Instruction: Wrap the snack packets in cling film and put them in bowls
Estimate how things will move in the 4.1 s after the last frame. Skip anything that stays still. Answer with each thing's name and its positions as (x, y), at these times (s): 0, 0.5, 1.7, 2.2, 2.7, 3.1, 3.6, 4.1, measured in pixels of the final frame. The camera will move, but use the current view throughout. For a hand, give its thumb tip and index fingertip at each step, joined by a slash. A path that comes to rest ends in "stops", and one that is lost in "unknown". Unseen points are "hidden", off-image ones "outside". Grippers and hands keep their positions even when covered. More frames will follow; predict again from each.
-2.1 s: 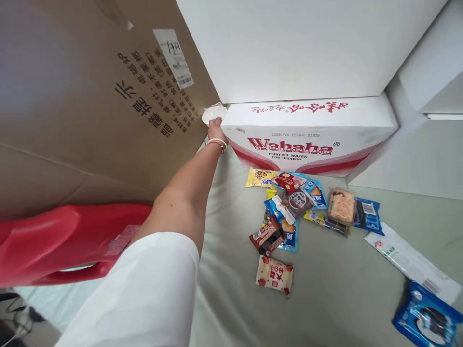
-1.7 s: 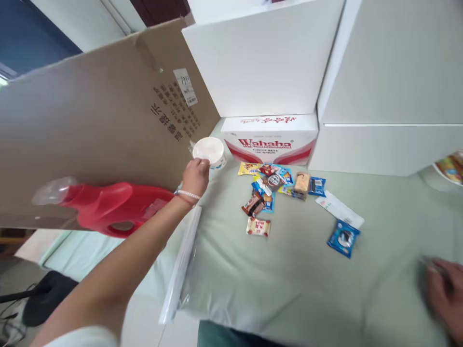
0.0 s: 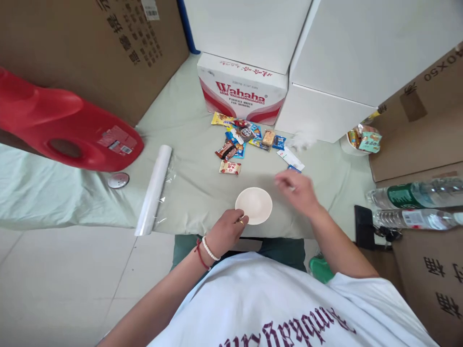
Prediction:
white paper bowl: (254, 205) (254, 213) (379, 135) (385, 105) stops
bowl filled with snacks: (360, 141) (360, 141) (360, 141) (360, 139) (359, 139) (353, 148) (349, 155) (349, 155)
clear cling film sheet: hidden hidden hidden hidden hidden hidden (302, 151) (286, 179)
left hand: (244, 222)/(248, 224) (241, 229)/(248, 222) (234, 215)/(236, 208) (230, 209)/(232, 207) (228, 208)/(232, 206) (228, 209)/(232, 207) (227, 211)/(232, 209) (233, 203)/(238, 205)
right hand: (277, 181)/(273, 176) (271, 201)/(267, 202) (387, 140)/(385, 136) (371, 147)/(367, 147) (341, 154)/(350, 141) (337, 164)/(343, 157) (303, 155)/(304, 149) (287, 187)/(290, 187)

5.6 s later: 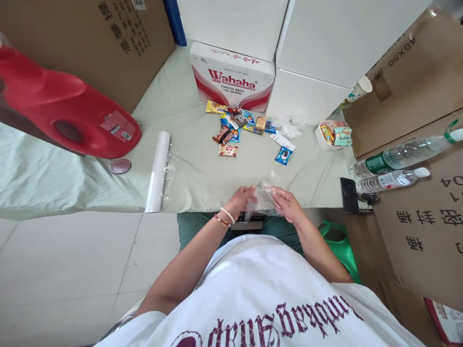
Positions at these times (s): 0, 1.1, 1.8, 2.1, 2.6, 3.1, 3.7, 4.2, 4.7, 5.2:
clear cling film sheet: (262, 196) (249, 188) (250, 187) (258, 186) (247, 188) stops
dark brown and white snack packet: (239, 120) (239, 120) (239, 120) (239, 120) (239, 120) (239, 120) (249, 115) (239, 172) (244, 167) (244, 167)
brown chocolate snack packet: (223, 136) (223, 136) (223, 136) (223, 136) (223, 136) (223, 136) (223, 136) (223, 136) (223, 136) (237, 134)
left hand: (253, 183)/(252, 191) (211, 179)/(209, 175) (242, 182)/(238, 168) (242, 182)/(237, 168) (239, 181)/(235, 168) (229, 183)/(232, 170) (230, 183)/(232, 170) (229, 182)/(230, 168) stops
right hand: (272, 192)/(264, 189) (282, 183)/(277, 189) (263, 181)/(264, 175) (275, 161)/(275, 166) (256, 179)/(255, 168) (268, 150)/(264, 151) (252, 111)/(250, 116) (240, 184)/(234, 172) (245, 147)/(240, 149) (243, 136)/(239, 130)

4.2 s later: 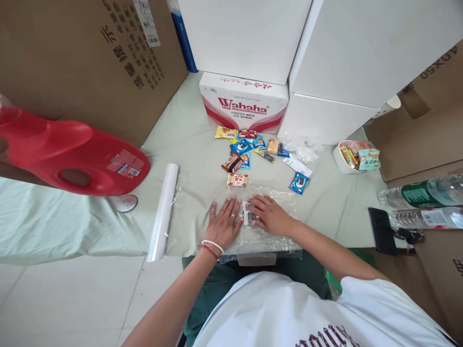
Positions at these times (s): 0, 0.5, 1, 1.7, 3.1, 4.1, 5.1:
cream and red snack packet: (237, 179) (237, 179) (237, 179) (257, 163) (261, 210) (258, 216) (258, 214)
brown chocolate snack packet: (233, 163) (233, 163) (249, 161) hidden (266, 162) stops
left hand: (241, 218)/(242, 201) (242, 218)/(240, 200) (242, 218)/(240, 199) (242, 218)/(242, 199) (242, 218)/(241, 200) (242, 218)/(240, 199) (216, 221)/(227, 208)
right hand: (252, 220)/(246, 206) (257, 178)/(252, 178) (255, 164)/(250, 157) (256, 165)/(256, 164) (265, 218)/(262, 200) (264, 221)/(259, 207) (286, 246)/(279, 238)

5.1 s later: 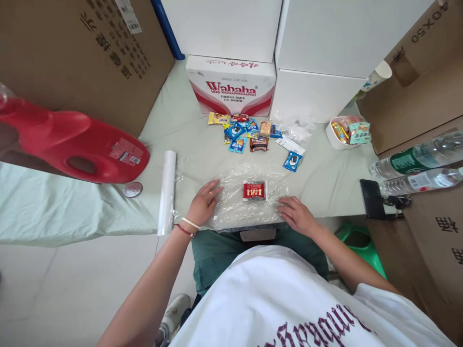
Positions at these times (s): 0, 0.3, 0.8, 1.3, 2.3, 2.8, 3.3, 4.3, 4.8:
clear cling film sheet: (249, 197) (251, 198) (252, 184) (252, 182) (249, 190) (251, 192) (253, 190) (248, 192) (272, 187)
cream and red snack packet: (254, 191) (254, 191) (254, 191) (254, 191) (250, 192) (249, 193) (248, 188) (243, 193) hidden
left hand: (215, 199)/(225, 188) (212, 224)/(227, 208) (222, 184)/(219, 192) (236, 203)/(243, 194) (215, 177)/(217, 176) (235, 187)/(231, 188) (260, 201)/(260, 189) (224, 218)/(229, 217) (246, 204)/(247, 198)
right hand: (280, 216)/(274, 210) (282, 224)/(269, 223) (281, 183)/(280, 187) (261, 169)/(260, 163) (259, 198)/(246, 194) (258, 200)/(245, 196) (266, 203)/(259, 202) (236, 203)/(241, 190) (283, 184)/(279, 184)

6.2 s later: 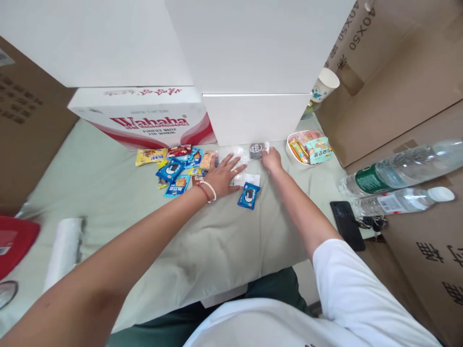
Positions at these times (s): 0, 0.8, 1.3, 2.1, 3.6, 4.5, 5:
bowl filled with snacks: (307, 148) (285, 151) (286, 155) stops
clear cling film sheet: hidden (238, 182) (233, 189) (194, 245) (199, 258) (197, 276) (196, 278)
left hand: (241, 185)/(246, 168) (164, 280)/(163, 267) (162, 281)/(165, 267) (180, 256)/(187, 246) (139, 276)/(164, 266) (153, 287)/(172, 279) (143, 279)/(167, 271)

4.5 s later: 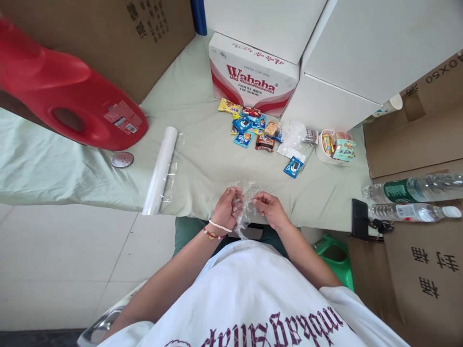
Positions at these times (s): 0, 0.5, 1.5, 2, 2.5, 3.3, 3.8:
clear cling film sheet: (245, 202) (243, 204) (245, 191) (246, 193) (252, 187) (258, 182) (256, 185)
left hand: (239, 187)/(240, 192) (231, 181)/(236, 187) (212, 171)/(218, 179) (231, 168)/(231, 178) (226, 150)/(226, 158) (245, 178)/(242, 183) (257, 170)/(248, 171)
right hand: (252, 200)/(253, 201) (255, 199)/(258, 198) (277, 185)/(276, 185) (262, 199)/(258, 182) (272, 224)/(266, 219) (268, 185)/(275, 175) (251, 214)/(241, 214)

